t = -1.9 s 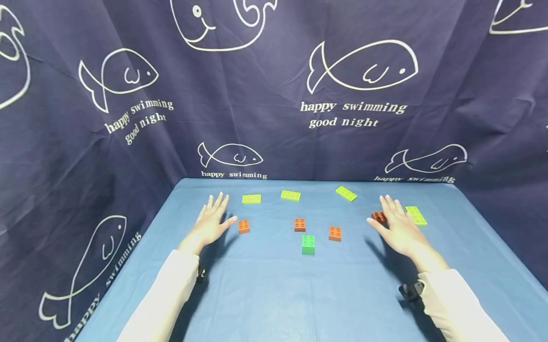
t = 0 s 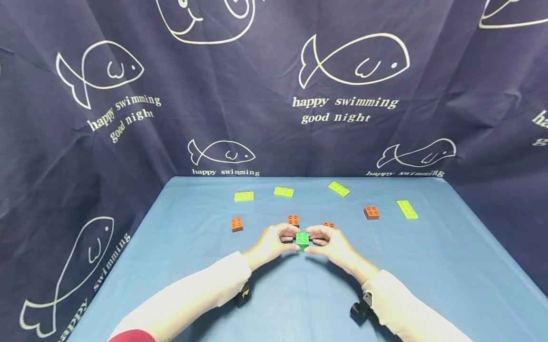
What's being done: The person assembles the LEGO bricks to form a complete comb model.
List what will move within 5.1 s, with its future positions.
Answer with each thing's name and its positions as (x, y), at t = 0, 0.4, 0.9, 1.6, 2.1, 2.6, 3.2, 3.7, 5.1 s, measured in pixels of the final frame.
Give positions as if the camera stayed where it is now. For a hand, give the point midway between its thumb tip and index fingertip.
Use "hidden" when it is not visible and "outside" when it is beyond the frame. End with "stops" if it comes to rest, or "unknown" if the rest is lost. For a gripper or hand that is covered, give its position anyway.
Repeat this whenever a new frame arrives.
orange square brick: (237, 224) (237, 224) (237, 224) (237, 224) (237, 224) (237, 225) (238, 225) (242, 223) (294, 230)
left hand: (306, 240) (306, 241) (302, 238) (275, 220) (246, 215) (242, 222) (241, 226) (246, 223) (299, 229)

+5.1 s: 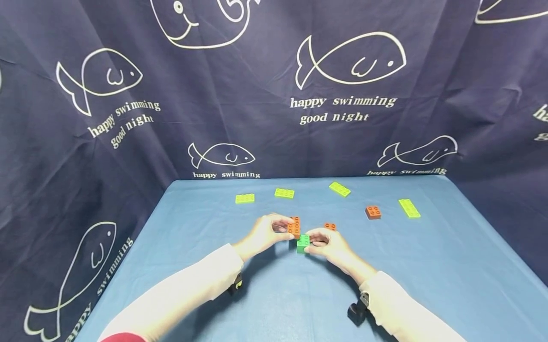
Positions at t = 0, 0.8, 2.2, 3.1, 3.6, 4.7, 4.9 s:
orange square brick: (294, 231) (304, 235) stops
left hand: (300, 230) (310, 235) (309, 238) stops
right hand: (310, 242) (311, 242) (312, 236) (311, 236) (311, 237) (324, 230) (335, 222)

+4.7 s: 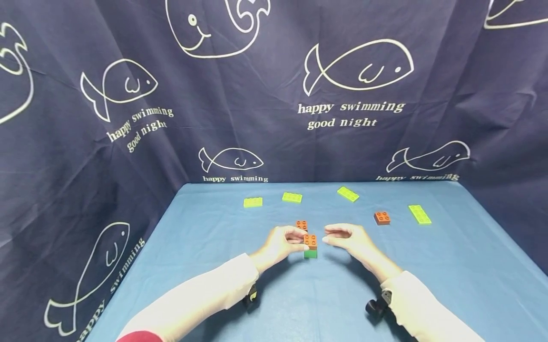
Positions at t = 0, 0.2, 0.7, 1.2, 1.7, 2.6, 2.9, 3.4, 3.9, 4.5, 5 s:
long lime green plate: (420, 215) (420, 215) (420, 215) (420, 215) (420, 215) (419, 213) (418, 214) (418, 214) (411, 208) (388, 204) (357, 210)
right hand: (330, 234) (342, 226) (366, 216) (393, 208) (414, 208) (433, 216) (433, 217) (435, 218) (426, 209) (400, 205) (372, 210)

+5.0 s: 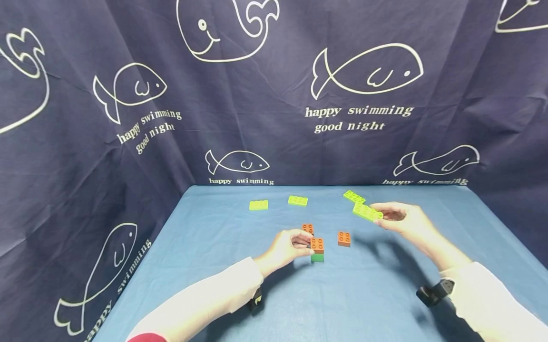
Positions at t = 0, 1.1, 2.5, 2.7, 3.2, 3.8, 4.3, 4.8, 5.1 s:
long lime green plate: (368, 214) (330, 236) (324, 242) stops
right hand: (380, 214) (339, 237) (330, 243) stops

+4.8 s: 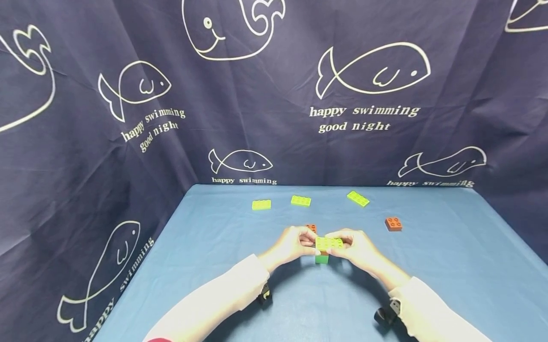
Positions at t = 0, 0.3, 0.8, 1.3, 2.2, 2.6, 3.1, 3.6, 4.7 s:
orange square brick: (312, 229) (312, 229) (312, 229) (312, 229) (311, 231) (311, 231) (311, 230) (309, 230) (317, 218)
left hand: (324, 249) (323, 249) (321, 246) (318, 232) (316, 232) (317, 233) (317, 233) (315, 232) (322, 218)

